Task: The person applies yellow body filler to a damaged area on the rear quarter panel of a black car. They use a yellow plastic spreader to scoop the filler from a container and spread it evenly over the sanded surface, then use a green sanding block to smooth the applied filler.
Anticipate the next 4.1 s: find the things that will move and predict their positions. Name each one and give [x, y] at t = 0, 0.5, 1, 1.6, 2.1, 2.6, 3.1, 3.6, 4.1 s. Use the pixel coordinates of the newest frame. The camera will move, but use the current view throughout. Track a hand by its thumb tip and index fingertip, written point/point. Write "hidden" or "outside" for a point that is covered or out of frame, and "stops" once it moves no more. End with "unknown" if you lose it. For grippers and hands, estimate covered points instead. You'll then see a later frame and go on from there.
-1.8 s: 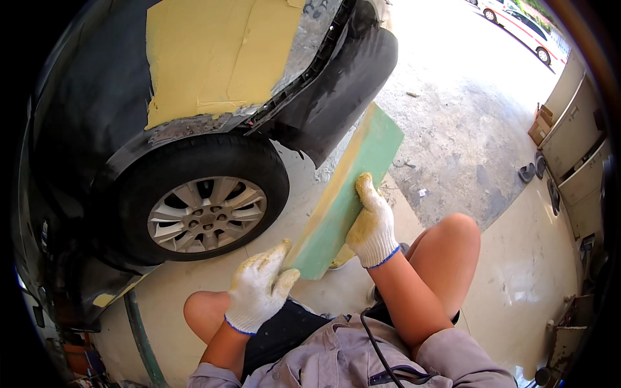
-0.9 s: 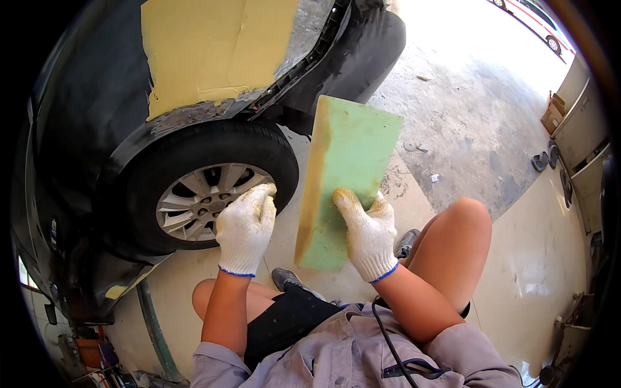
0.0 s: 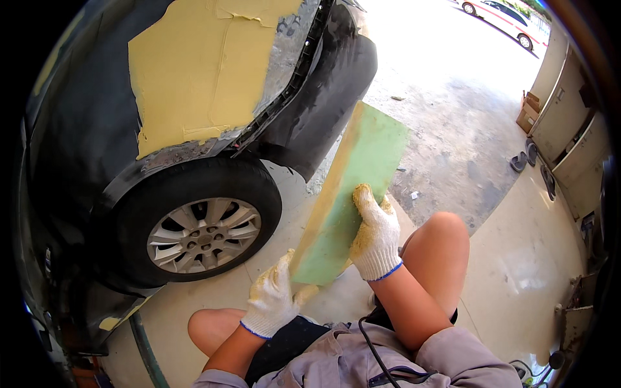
green rectangular spreader board: [349, 192] [352, 199] [260, 195] [364, 171] [371, 221] [369, 231] stops
dark gray sanding block: hidden hidden [441, 273] [441, 273] [418, 277] [434, 210] [423, 204] [412, 198] [381, 194]
left hand: [316, 286]/[289, 250] [296, 285]/[274, 249] [237, 250]/[227, 187] [351, 186]/[352, 166] [367, 237]/[376, 231] [382, 248]/[387, 233] [378, 252]/[386, 231] [387, 256]/[396, 235] [385, 255]/[383, 228]
right hand: [359, 188]/[352, 182] [361, 182]/[353, 177] [279, 245]/[276, 231] [408, 183]/[389, 182] [414, 287]/[427, 263] [431, 235]/[441, 187] [417, 233]/[423, 185] [414, 233]/[420, 182] [382, 230]/[383, 172]

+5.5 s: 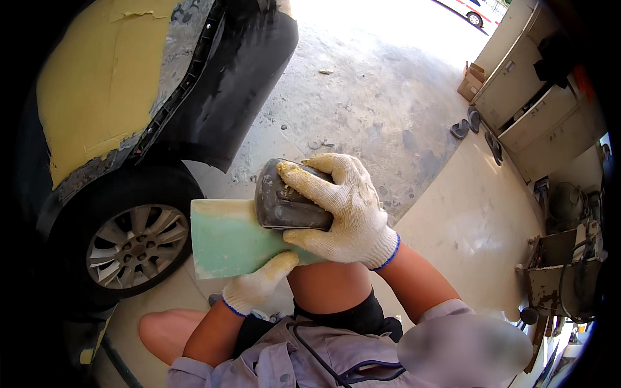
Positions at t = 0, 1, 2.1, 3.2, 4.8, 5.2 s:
green rectangular spreader board: [270, 238] [342, 148] [275, 224] [278, 235] [43, 293] [132, 258]
dark gray sanding block: [293, 197] [408, 213] [376, 197] [254, 173] hidden hidden
left hand: [291, 259]/[291, 226] [335, 206]/[354, 167] [284, 246]/[285, 223] [319, 251]/[316, 224] unknown
right hand: [307, 232]/[297, 172] [445, 217]/[396, 178] [366, 224]/[373, 179] [273, 218]/[255, 145] [252, 233]/[258, 221] [225, 234]/[214, 214]

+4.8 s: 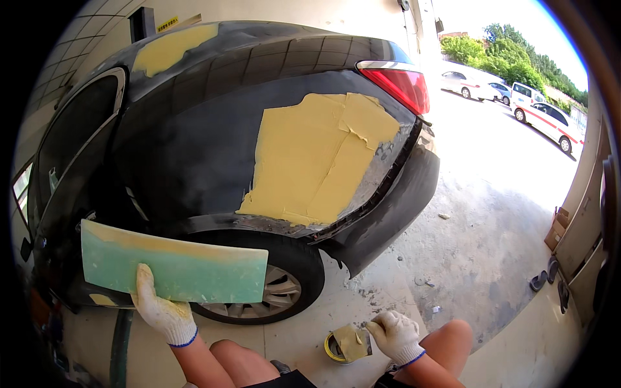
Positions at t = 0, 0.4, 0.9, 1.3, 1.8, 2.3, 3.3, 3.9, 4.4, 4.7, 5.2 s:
green rectangular spreader board: [173, 266] [274, 303] [349, 270] [461, 246] [336, 201] [344, 118] [315, 156] [281, 203] [249, 241] [247, 250] [303, 165]
left hand: [162, 267]/[159, 252] [339, 321]/[336, 314] [332, 241]/[297, 185] [370, 332]/[370, 300] [286, 221]/[305, 191] [315, 122]/[333, 105] [276, 158]/[307, 144] [244, 204]/[272, 192] [217, 248]/[236, 236] [212, 261]/[230, 242] [263, 177]/[285, 155]
right hand: [370, 329]/[377, 323] [360, 322]/[358, 307] [337, 336]/[333, 332] [420, 292]/[420, 282] [387, 228]/[377, 203] [371, 143]/[367, 113] [343, 182]/[333, 155] [305, 229]/[299, 204] [278, 263]/[266, 242] [279, 272]/[264, 249] [339, 190]/[324, 162]

